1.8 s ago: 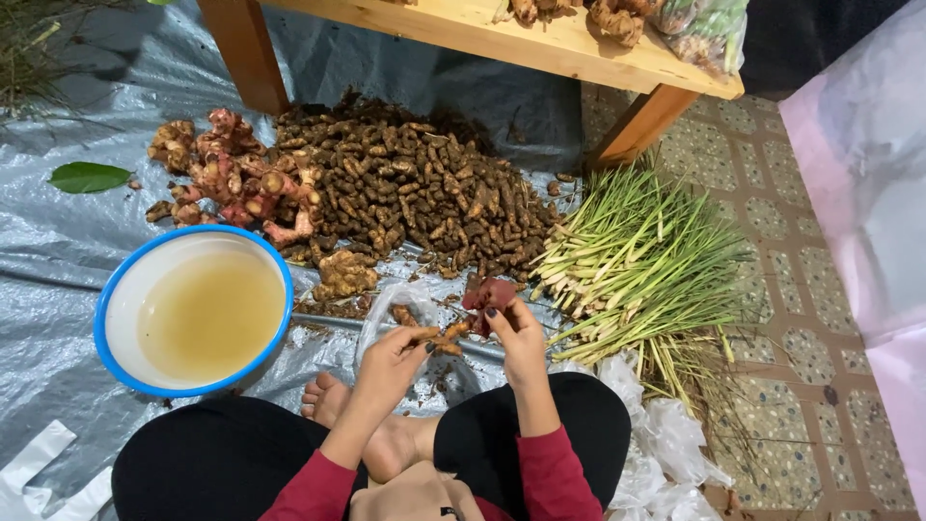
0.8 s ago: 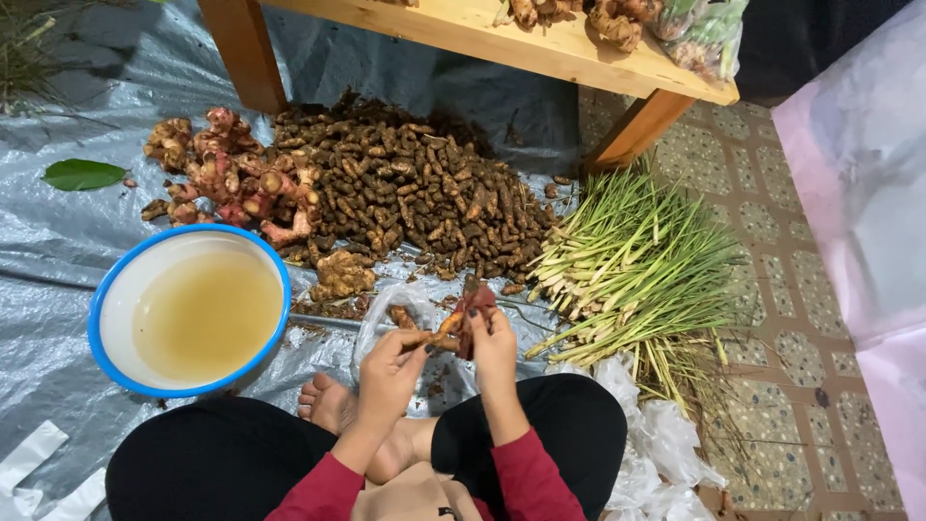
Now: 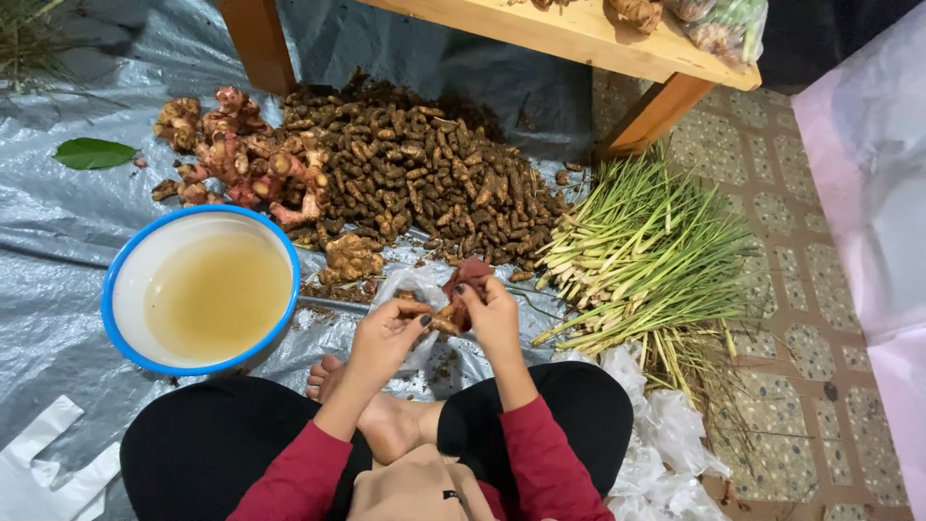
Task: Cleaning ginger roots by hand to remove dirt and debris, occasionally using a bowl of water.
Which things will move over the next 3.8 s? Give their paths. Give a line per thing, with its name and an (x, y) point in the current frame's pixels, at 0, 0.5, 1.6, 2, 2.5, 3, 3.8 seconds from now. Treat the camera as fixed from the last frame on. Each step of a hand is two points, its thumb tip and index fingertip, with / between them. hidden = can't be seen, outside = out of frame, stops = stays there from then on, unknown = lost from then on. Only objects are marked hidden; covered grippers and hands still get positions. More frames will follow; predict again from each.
dark red cloth: (466, 285) (495, 304) (497, 292) (500, 288) (499, 288) (498, 255) (471, 285)
forked orange-brown ginger root: (433, 317) (404, 317) hidden hidden hidden hidden hidden
small brown ginger root: hidden hidden hidden hidden (462, 250) (462, 274) (450, 300)
left hand: (430, 321)/(428, 310) (399, 322)/(401, 314) (448, 250)/(446, 247) (466, 254)/(452, 247) (459, 251)/(458, 248) (449, 280)/(457, 268) (439, 312)/(450, 291)
right hand: (458, 287)/(462, 286) (499, 322)/(499, 310) (516, 282)/(502, 283) (515, 281)/(504, 284) (510, 284)/(503, 280) (501, 280)/(496, 266) (469, 287)/(467, 293)

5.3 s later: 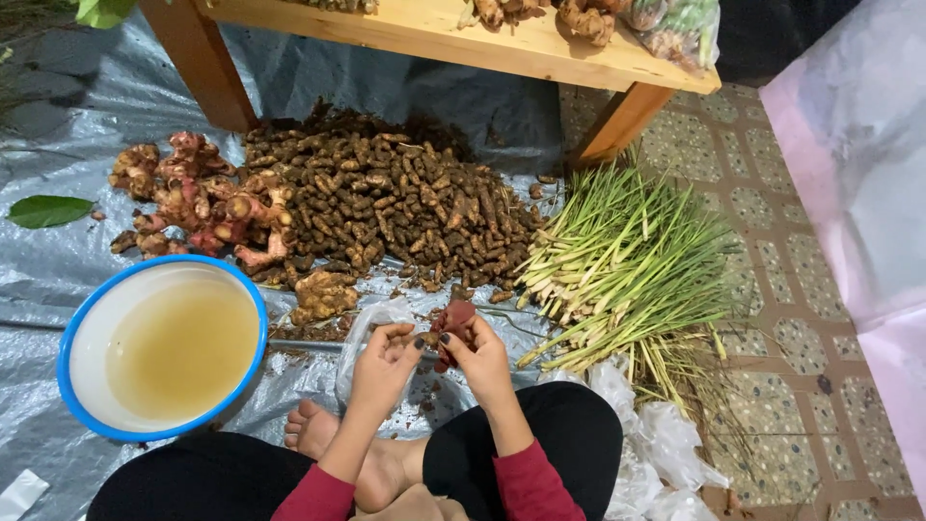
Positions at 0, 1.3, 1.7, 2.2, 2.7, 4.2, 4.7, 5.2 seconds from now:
small brown ginger root: (424, 340) (425, 342) (436, 348) (423, 343) (415, 348) (421, 348) (425, 360) (428, 350)
left hand: (422, 343)/(411, 332) (431, 353)/(430, 345) (434, 358)/(433, 347) (421, 349)/(421, 342) (424, 352)/(423, 355) (425, 361)/(421, 349) (422, 373)/(430, 360) (420, 363)/(424, 352)
right hand: (443, 338)/(447, 328) (440, 343)/(442, 334) (453, 322)/(456, 320) (445, 349)/(448, 334) (433, 337)/(437, 353) (447, 342)/(446, 333) (437, 338)/(437, 335) (462, 332)/(461, 326)

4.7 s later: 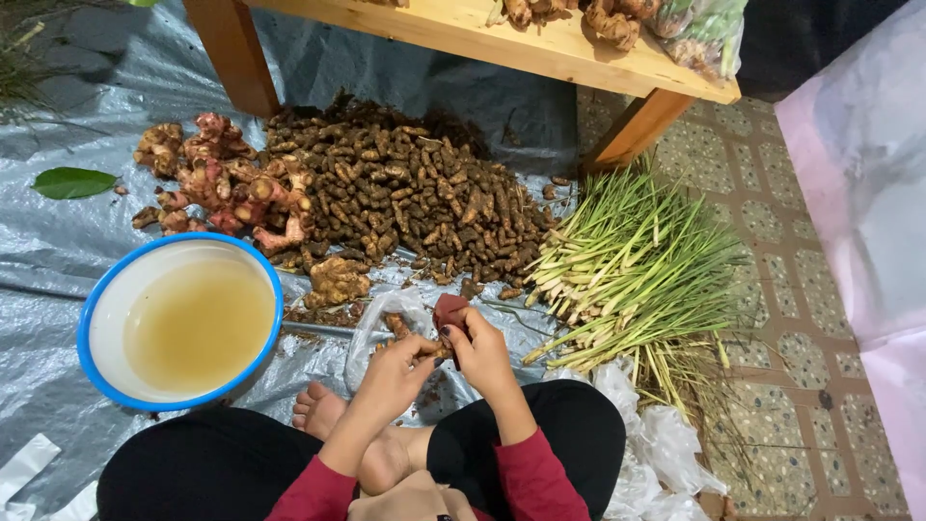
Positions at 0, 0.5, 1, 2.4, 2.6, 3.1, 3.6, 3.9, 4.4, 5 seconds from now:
small brown ginger root: (434, 350) (437, 340) (441, 347) (431, 353) (438, 356) (433, 341) (438, 346) (436, 342) (433, 346) (429, 332)
left hand: (431, 362)/(439, 351) (428, 353)/(433, 342) (436, 351)/(439, 345) (431, 363)/(434, 358) (435, 367)/(438, 362) (424, 357)/(429, 348) (430, 357)/(432, 344) (426, 351)/(428, 340) (434, 354)/(432, 348) (426, 338)/(426, 334)
right hand: (447, 329)/(447, 327) (472, 324)/(470, 318) (465, 320)/(462, 320) (443, 337)/(445, 337) (446, 334)/(451, 326) (464, 329)/(468, 320) (464, 327)/(466, 326) (472, 323)/(473, 323) (453, 327)/(456, 328) (472, 315)/(474, 313)

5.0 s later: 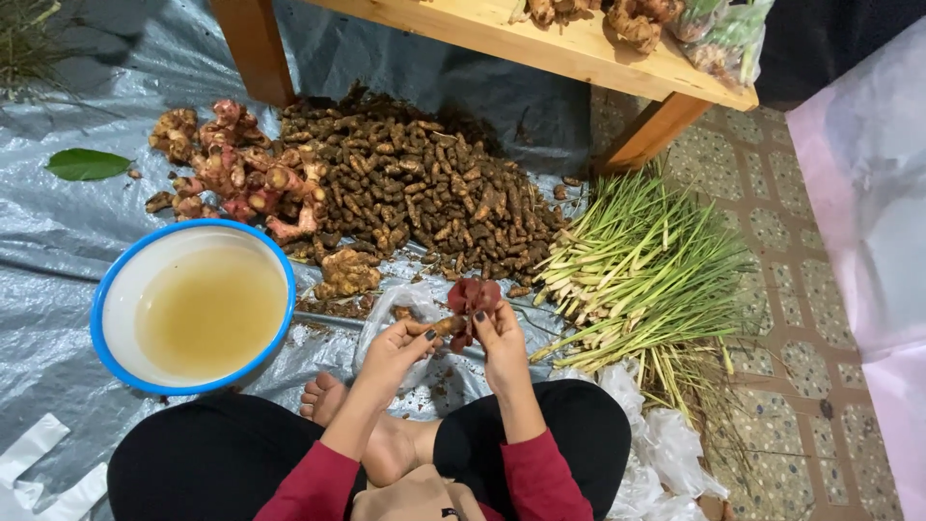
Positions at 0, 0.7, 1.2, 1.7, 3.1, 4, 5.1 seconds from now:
dark red cloth: (472, 304) (466, 315) (468, 318) (459, 318) (446, 330) (471, 323) (451, 334)
small brown ginger root: (435, 327) (431, 321) (428, 318) (436, 320) (429, 302) (446, 315) (437, 322)
left hand: (433, 333)/(432, 329) (424, 325)/(427, 321) (418, 325)/(423, 320) (425, 324)/(432, 321) (412, 301)/(418, 303) (438, 316)/(438, 310) (449, 327)/(445, 329)
right hand: (480, 312)/(482, 310) (486, 313)/(476, 302) (486, 340)/(485, 329) (455, 336)/(468, 295) (489, 320)/(491, 329) (480, 321)/(477, 311) (463, 316)/(462, 323)

